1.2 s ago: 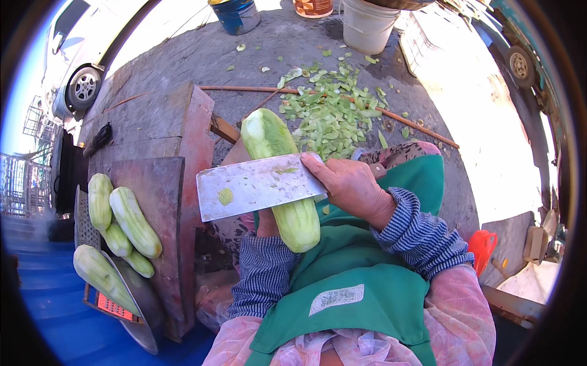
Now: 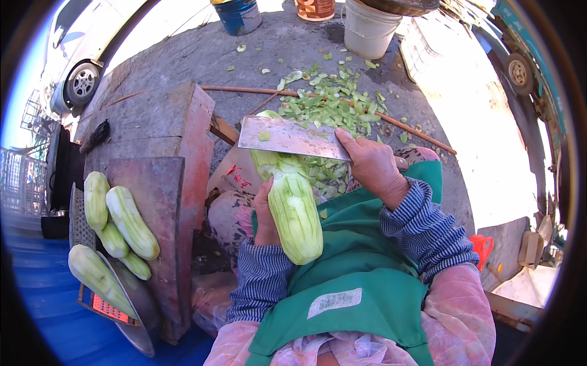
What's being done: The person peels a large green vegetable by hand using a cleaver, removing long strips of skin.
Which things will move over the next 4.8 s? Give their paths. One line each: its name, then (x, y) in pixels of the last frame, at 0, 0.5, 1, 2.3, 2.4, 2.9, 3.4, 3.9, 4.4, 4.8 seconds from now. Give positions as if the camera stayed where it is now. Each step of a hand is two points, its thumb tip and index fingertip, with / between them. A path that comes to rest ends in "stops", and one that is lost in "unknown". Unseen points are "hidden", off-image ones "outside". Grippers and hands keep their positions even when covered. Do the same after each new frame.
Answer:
large pale green gourd: (286, 188) (285, 184) (279, 186) (261, 190) (261, 191) (260, 189) (274, 186) (267, 189) (263, 192) (267, 187)
steel cleaver: (293, 139) (280, 169) (308, 119) (252, 199) (253, 201) (286, 150) (253, 192) (306, 120) (259, 181) (278, 152)
left hand: (262, 175)/(299, 170) (251, 176)/(296, 167) (259, 176)/(297, 168) (243, 201)/(271, 176) (244, 201)/(272, 177) (246, 188)/(271, 166) (262, 185)/(290, 172) (248, 194)/(284, 170) (251, 185)/(279, 169) (251, 192)/(283, 170)
right hand: (349, 156)/(335, 133) (341, 167)/(322, 143) (354, 152)/(344, 130) (322, 198)/(299, 173) (322, 196)/(298, 171) (338, 172)/(325, 148) (320, 187)/(299, 162) (340, 160)/(331, 136) (320, 175)/(301, 148) (331, 164)/(315, 136)

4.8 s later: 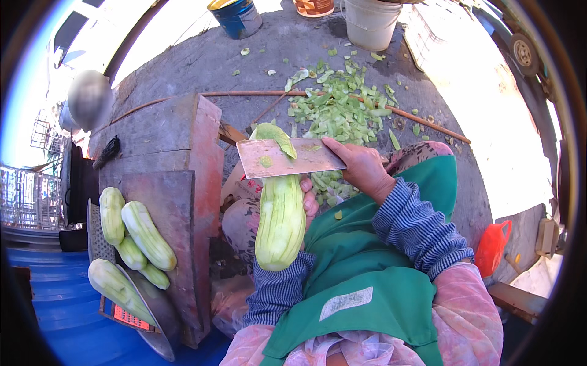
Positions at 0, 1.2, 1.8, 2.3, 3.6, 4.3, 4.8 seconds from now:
large pale green gourd: (279, 195) (298, 197) (295, 199) (305, 197) (281, 208) (282, 204) (169, 270)
steel cleaver: (290, 156) (291, 163) (302, 154) (278, 177) (268, 212) (336, 107) (323, 117)
left hand: (263, 201)/(295, 176) (277, 190)/(322, 190) (284, 187)/(319, 191) (281, 184)/(315, 179) (260, 198)/(306, 185) (265, 202)/(294, 187) (158, 277)/(168, 254)
right hand: (344, 165)/(326, 139) (354, 166)/(333, 145) (360, 148)/(343, 126) (340, 169)/(317, 146) (338, 196)/(315, 170) (348, 158)/(355, 165) (340, 151)/(347, 154)

